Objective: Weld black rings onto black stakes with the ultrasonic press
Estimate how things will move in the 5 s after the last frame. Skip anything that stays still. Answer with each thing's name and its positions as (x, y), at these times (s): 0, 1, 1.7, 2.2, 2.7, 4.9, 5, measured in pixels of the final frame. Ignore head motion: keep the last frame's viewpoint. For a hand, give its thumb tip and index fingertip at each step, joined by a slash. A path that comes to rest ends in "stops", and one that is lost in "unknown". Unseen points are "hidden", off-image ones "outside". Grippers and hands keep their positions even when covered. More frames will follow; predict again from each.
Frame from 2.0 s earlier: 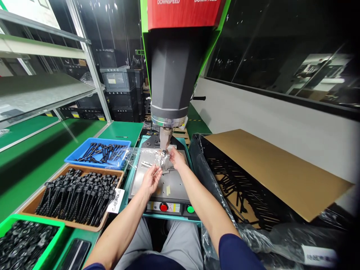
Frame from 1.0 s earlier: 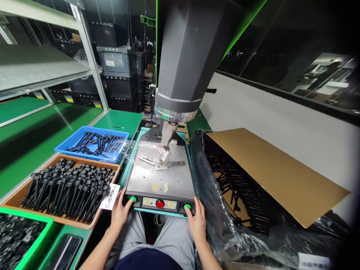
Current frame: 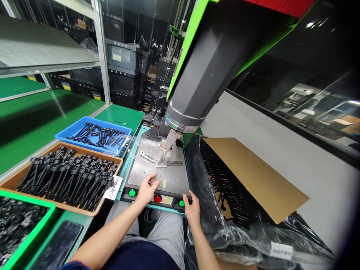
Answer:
black stake with ring: (169, 160) (168, 151) (177, 166) (175, 181) (145, 196) hidden hidden
black ring: hidden hidden hidden hidden hidden (70, 195) (109, 184)
left hand: (159, 181)/(157, 175) (165, 157)/(162, 157) (164, 163)/(161, 164) (173, 191)/(172, 185) (142, 207)/(144, 206) (74, 198)/(77, 190) (105, 192)/(106, 183)
right hand: (185, 195)/(188, 191) (169, 152)/(170, 146) (176, 165)/(177, 161) (175, 181)/(178, 178) (146, 200)/(148, 189) unknown

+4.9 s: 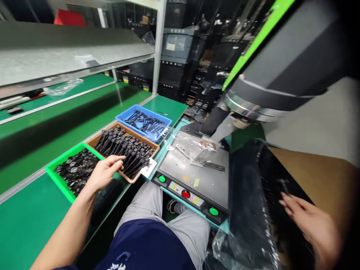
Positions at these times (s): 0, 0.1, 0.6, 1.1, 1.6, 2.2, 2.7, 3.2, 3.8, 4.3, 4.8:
black stake: hidden (265, 194) (196, 194) (200, 190) (201, 193) (205, 188) (215, 190) (207, 163) (213, 146) (212, 146) (214, 149)
black ring: (122, 160) (148, 161) (191, 187) (194, 184) (196, 186) (202, 185) (212, 182) (209, 158) (213, 144) (212, 144) (214, 146)
left hand: (125, 163)/(126, 158) (145, 166)/(146, 160) (193, 186)/(196, 183) (195, 187)/(195, 181) (196, 187)/(196, 183) (204, 184)/(202, 182) (199, 159)/(196, 159) (197, 154)/(195, 154) (196, 150)/(195, 149) (194, 149)/(192, 148) (196, 147)/(193, 146)

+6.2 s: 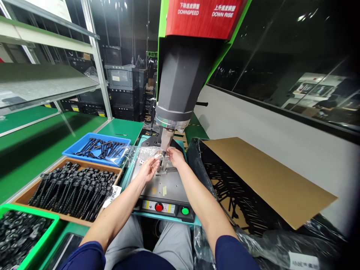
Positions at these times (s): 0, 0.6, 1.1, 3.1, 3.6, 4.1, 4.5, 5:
black stake: (163, 157) (163, 156) (161, 158) (161, 158) (161, 158) (164, 157) (164, 160) (166, 185)
black ring: (164, 154) (165, 153) (164, 154) hidden hidden (166, 156) (168, 157) (168, 180)
left hand: (154, 157)/(154, 158) (155, 160)/(155, 161) (139, 191)/(137, 185) (150, 160)/(152, 162) (153, 156)/(152, 157) (153, 156)/(152, 156) (152, 160)/(150, 161) (156, 180)/(153, 179)
right hand: (167, 147)/(169, 149) (169, 147)/(169, 151) (186, 187)/(189, 184) unknown

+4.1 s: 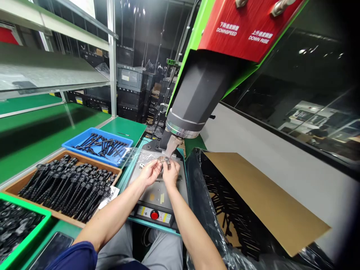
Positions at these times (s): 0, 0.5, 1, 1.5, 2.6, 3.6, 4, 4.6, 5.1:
black stake: (167, 164) (167, 166) (167, 192) (160, 198) hidden hidden hidden hidden hidden
black ring: (168, 162) (170, 163) (168, 188) (162, 193) hidden hidden hidden hidden hidden
black stake: hidden hidden hidden hidden hidden hidden (223, 189) (162, 210) (160, 209)
black ring: hidden hidden hidden hidden hidden hidden (69, 203) (160, 207) (159, 207)
left hand: (157, 161)/(156, 161) (155, 165)/(153, 165) (157, 186)/(154, 184) (157, 210)/(155, 211) (56, 198)/(54, 196) (7, 234)/outside (72, 208)/(74, 194) (158, 207)/(161, 202) (158, 210)/(163, 205)
right hand: (166, 163)/(169, 159) (169, 166)/(170, 162) (165, 192)/(168, 183) (158, 198)/(161, 189) unknown

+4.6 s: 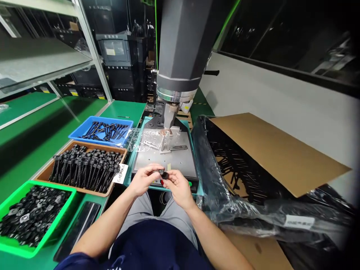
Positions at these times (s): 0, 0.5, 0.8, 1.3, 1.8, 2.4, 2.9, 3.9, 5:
black stake: (166, 176) (165, 176) (166, 177) (178, 184) (173, 172) (168, 147) (168, 135) (167, 136) (170, 133)
black ring: (163, 173) (162, 174) (165, 175) hidden hidden (170, 142) (169, 133) (168, 133) (170, 130)
left hand: (160, 173)/(163, 170) (161, 176)/(166, 172) (163, 177)/(168, 173) (168, 164)/(170, 159) (163, 148)/(162, 142) (155, 148)/(152, 142) (153, 144)/(150, 139) (155, 145)/(152, 139) (145, 143)/(145, 141)
right hand: (164, 180)/(166, 174) (162, 179)/(163, 176) (163, 179)/(163, 176) (176, 164)/(174, 163) (175, 156)/(171, 157) (168, 143)/(168, 139) (165, 133)/(167, 130) (177, 130)/(174, 130) (170, 126)/(172, 125)

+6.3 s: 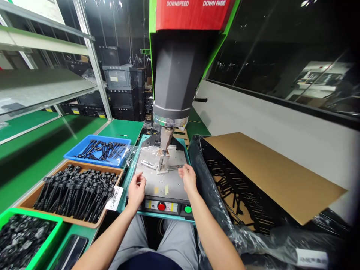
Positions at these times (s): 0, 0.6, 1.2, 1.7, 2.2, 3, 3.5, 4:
black stake: (164, 155) (164, 155) hidden hidden hidden (166, 156) (178, 174) (168, 193)
black ring: (165, 152) (165, 152) hidden hidden hidden (166, 152) (179, 169) (172, 190)
left hand: (144, 178)/(143, 173) (133, 202)/(127, 192) (131, 201)/(128, 192) (153, 172)/(154, 171) (152, 165)/(153, 162) (151, 162)/(151, 157) (155, 176)/(155, 171) (170, 201)/(172, 194)
right hand: (183, 166)/(183, 165) (189, 209)/(194, 197) (189, 210)/(196, 197) (189, 210)/(196, 197) (193, 195)/(194, 190) (163, 153)/(163, 151) (176, 171)/(178, 168) (163, 193)/(166, 186)

